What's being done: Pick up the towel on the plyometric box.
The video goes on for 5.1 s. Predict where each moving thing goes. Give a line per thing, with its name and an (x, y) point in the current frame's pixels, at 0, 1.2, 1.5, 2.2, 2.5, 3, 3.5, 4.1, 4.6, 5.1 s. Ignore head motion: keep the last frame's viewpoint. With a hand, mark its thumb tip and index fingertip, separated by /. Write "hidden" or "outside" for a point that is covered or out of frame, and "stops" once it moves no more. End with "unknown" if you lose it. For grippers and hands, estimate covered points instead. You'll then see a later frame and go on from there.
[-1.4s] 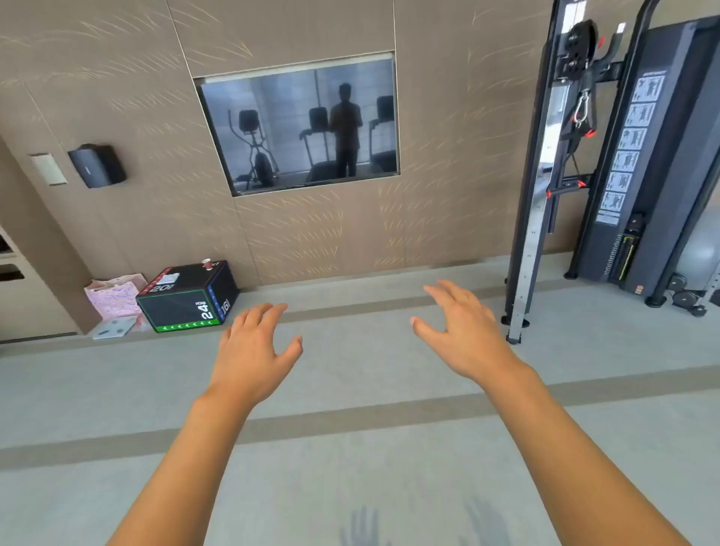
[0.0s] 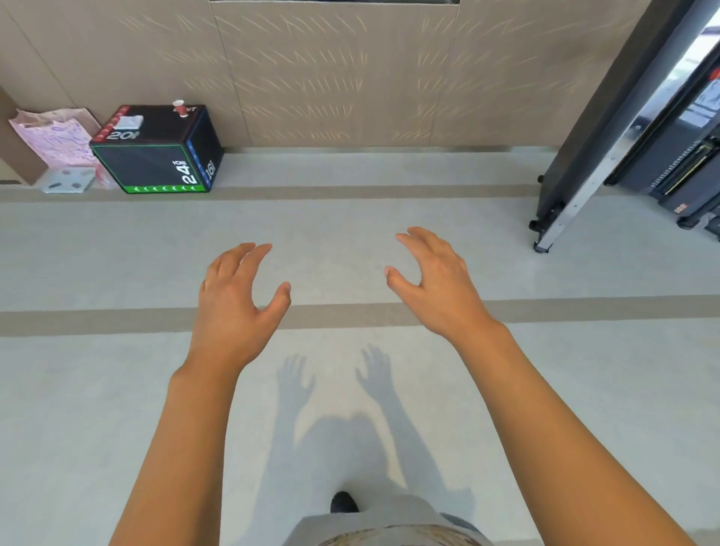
left hand: (283, 283)/(268, 248) (196, 148)/(177, 137) (176, 126)/(158, 119) (99, 72)/(86, 65) (97, 61)/(85, 56) (123, 34)/(112, 31) (129, 20)/(118, 16) (70, 2)/outside (51, 3)/(41, 3) (60, 7)/(51, 7)
right hand: (390, 268)/(399, 238) (264, 135)/(267, 121) (237, 118)/(238, 106) (156, 67)/(165, 62) (150, 60)/(157, 53) (163, 35)/(166, 30) (166, 24)/(169, 22) (113, 8)/(119, 8) (87, 7)/(94, 8) (84, 16)/(87, 16)

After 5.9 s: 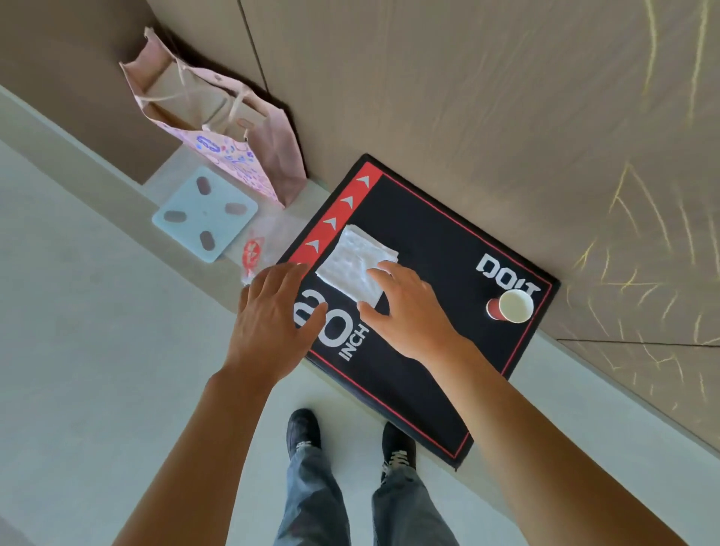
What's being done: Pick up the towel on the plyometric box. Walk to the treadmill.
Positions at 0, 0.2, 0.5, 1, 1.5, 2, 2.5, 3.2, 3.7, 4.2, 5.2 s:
white towel: (356, 265) (356, 265) (356, 265) (351, 268) (348, 301) (376, 324) (354, 421) hidden hidden hidden hidden
left hand: (321, 303)/(308, 266) (318, 295)/(308, 271) (324, 296)/(317, 275) (318, 312)/(316, 285) (313, 325)/(317, 305) (308, 341)/(309, 314) outside/(151, 495) unknown
right hand: (360, 299)/(370, 271) (349, 284)/(359, 261) (331, 269)/(350, 236) (331, 283)/(346, 250) (345, 304)/(355, 295) (370, 321)/(391, 334) (336, 428)/(394, 459) unknown

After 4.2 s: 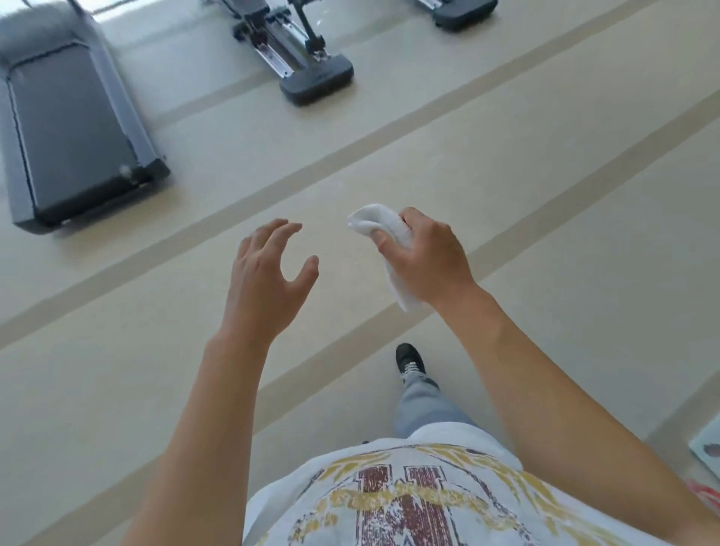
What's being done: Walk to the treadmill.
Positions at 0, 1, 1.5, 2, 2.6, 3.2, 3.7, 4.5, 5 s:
white towel: (390, 238) (230, 93) (95, 47) (77, 6) outside outside outside outside outside
left hand: (312, 257)/(298, 228) (178, 129)/(157, 120) (33, 66)/(18, 58) (18, 33)/(6, 28) outside outside outside outside outside
right hand: (376, 230)/(403, 243) (217, 89)/(241, 97) (80, 43)/(109, 52) (62, 4)/(91, 13) outside outside outside outside outside

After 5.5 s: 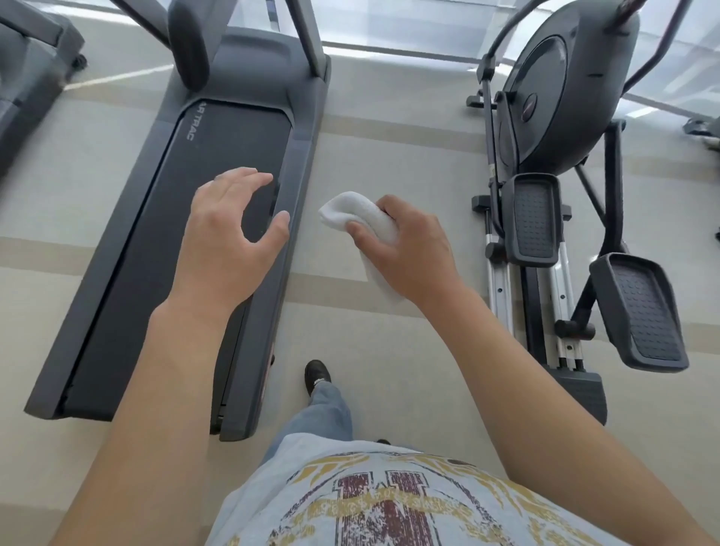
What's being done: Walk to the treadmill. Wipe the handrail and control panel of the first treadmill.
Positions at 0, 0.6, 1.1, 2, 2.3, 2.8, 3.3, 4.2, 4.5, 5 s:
white towel: (369, 226) (277, 139) (263, 76) outside outside outside outside outside (168, 27) (152, 6)
left hand: (279, 212)/(268, 177) (208, 134)/(198, 108) (211, 85)/(190, 61) (194, 53)/(169, 32) (197, 50)/(172, 29) (208, 41)/(180, 25) (210, 41)/(189, 35) (202, 53)/(176, 37) (198, 57)/(174, 44) (186, 44)/(158, 30)
right hand: (355, 221)/(376, 232) (261, 134)/(285, 144) (249, 72)/(264, 76) outside outside outside outside outside (166, 23)/(180, 20) (147, 9)/outside

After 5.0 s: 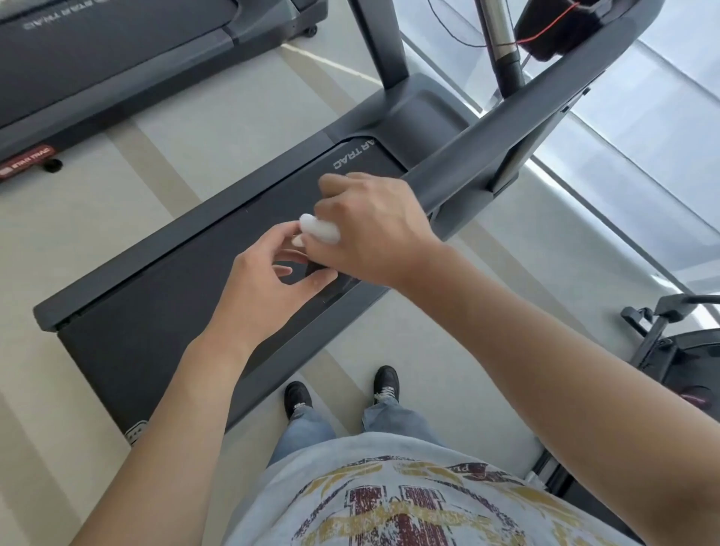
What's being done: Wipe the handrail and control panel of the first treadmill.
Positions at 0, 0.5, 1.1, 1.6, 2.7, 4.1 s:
white towel: (319, 231) (339, 212) (367, 203) (435, 172) (439, 166) (351, 234)
left hand: (330, 273)/(314, 234) (340, 274)/(312, 219) (355, 268)/(340, 238) (367, 248)/(356, 213) (359, 233)/(359, 206) (358, 272)/(325, 245)
right hand: (313, 226)/(346, 239) (322, 203)/(352, 214) (356, 195)/(386, 208) (433, 165)/(450, 172) (434, 155)/(450, 170) (315, 218)/(341, 204)

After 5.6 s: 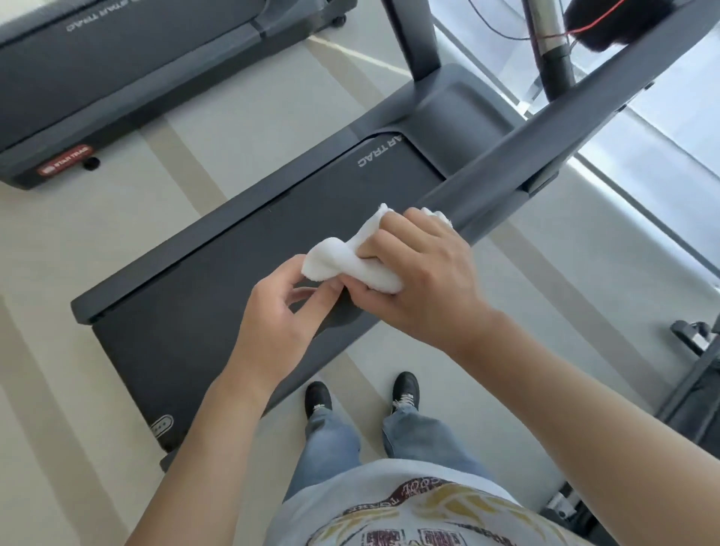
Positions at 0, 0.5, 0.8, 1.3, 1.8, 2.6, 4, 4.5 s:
white towel: (360, 260) (385, 230) (420, 217) (412, 273) (438, 245) (438, 214) (435, 193) (423, 194)
left hand: (337, 276)/(345, 265) (362, 245)/(376, 254) (375, 259)/(393, 233) (388, 247)/(404, 224) (376, 245)/(396, 216) (380, 247)/(394, 216) (365, 227)/(387, 229) (355, 234)/(383, 230)
right hand: (350, 257)/(376, 258) (384, 218)/(407, 237) (423, 207)/(434, 226) (421, 263)/(421, 272) (451, 244)/(447, 252) (441, 203)/(454, 227) (435, 182)/(453, 196) (417, 185)/(435, 204)

